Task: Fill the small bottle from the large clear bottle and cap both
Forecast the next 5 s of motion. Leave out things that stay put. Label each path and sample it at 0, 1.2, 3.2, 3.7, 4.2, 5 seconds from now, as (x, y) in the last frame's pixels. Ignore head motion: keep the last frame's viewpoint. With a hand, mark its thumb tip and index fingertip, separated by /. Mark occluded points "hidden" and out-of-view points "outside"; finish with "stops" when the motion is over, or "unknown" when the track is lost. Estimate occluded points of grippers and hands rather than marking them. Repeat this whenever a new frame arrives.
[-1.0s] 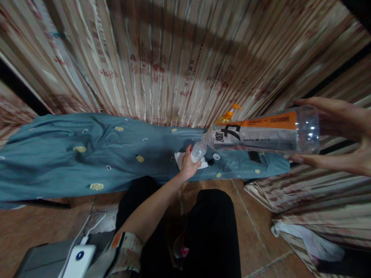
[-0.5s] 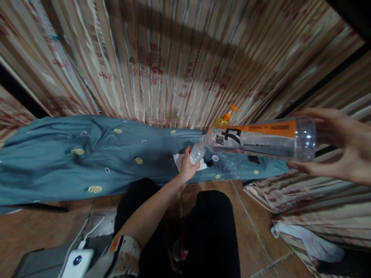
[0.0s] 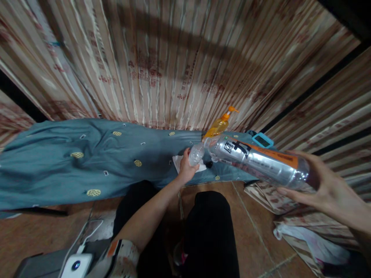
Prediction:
large clear bottle with orange label: (258, 161) (246, 167) (147, 136) (154, 140) (153, 141) (154, 144)
small clear bottle: (195, 154) (193, 156) hidden hidden (203, 162) (194, 155)
right hand: (275, 188)/(284, 154) (248, 184)/(235, 178) (146, 151)/(152, 149) (152, 152)/(157, 150) (151, 147)/(155, 146) (167, 183)/(179, 163)

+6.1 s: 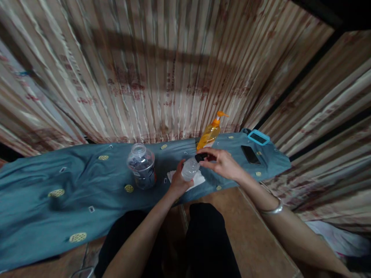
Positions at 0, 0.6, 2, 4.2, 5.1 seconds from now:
white paper tissue: (195, 178) (195, 178) (195, 178) (193, 161) (196, 166)
right hand: (197, 163)/(196, 155) (196, 171)/(198, 164) (195, 168)/(196, 160) (188, 159)/(191, 154) (189, 167)/(191, 159)

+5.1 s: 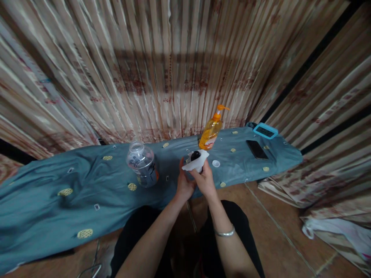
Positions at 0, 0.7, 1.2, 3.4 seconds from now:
white paper tissue: (197, 162) (197, 163) (201, 161) (198, 187)
right hand: (190, 164)/(192, 156) (190, 164)/(192, 157) (192, 159)/(193, 155) (188, 163)/(186, 162)

